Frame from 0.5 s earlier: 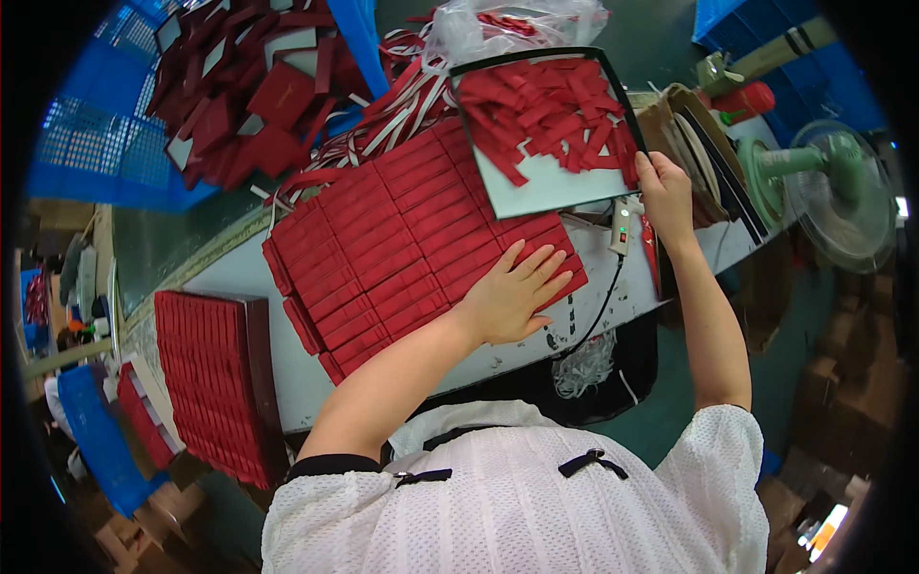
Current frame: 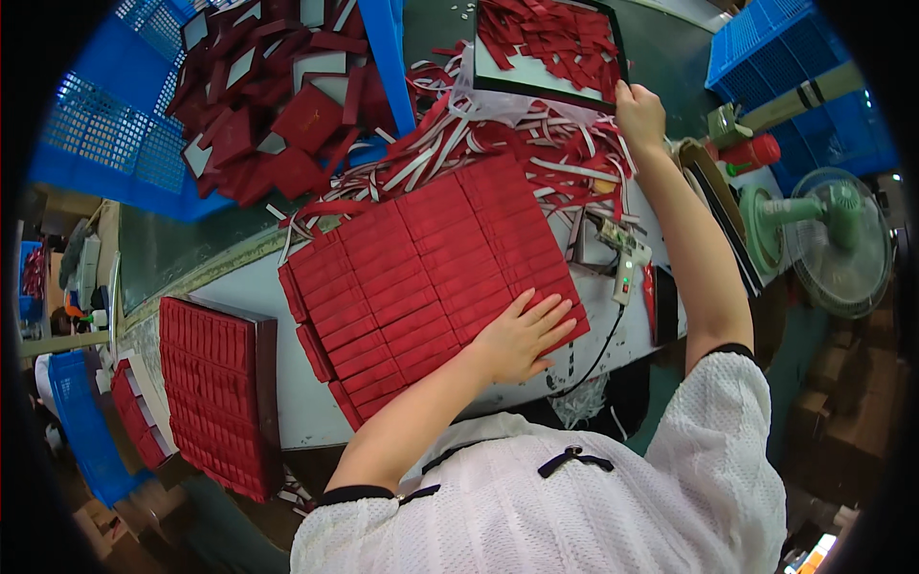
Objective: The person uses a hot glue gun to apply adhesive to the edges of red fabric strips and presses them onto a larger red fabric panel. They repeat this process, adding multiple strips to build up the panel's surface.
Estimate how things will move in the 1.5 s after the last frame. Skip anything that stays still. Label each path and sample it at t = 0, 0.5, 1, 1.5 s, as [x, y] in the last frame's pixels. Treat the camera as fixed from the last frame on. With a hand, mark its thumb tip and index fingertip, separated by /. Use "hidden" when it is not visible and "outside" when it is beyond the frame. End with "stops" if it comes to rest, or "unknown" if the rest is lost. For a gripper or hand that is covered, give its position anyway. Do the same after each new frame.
black-rimmed tray of red fabric strips: [547, 49] [530, 90] stops
right hand: [617, 79]/[619, 98] [578, 118]/[589, 131] [591, 276]/[591, 278] [528, 221]/[519, 206]

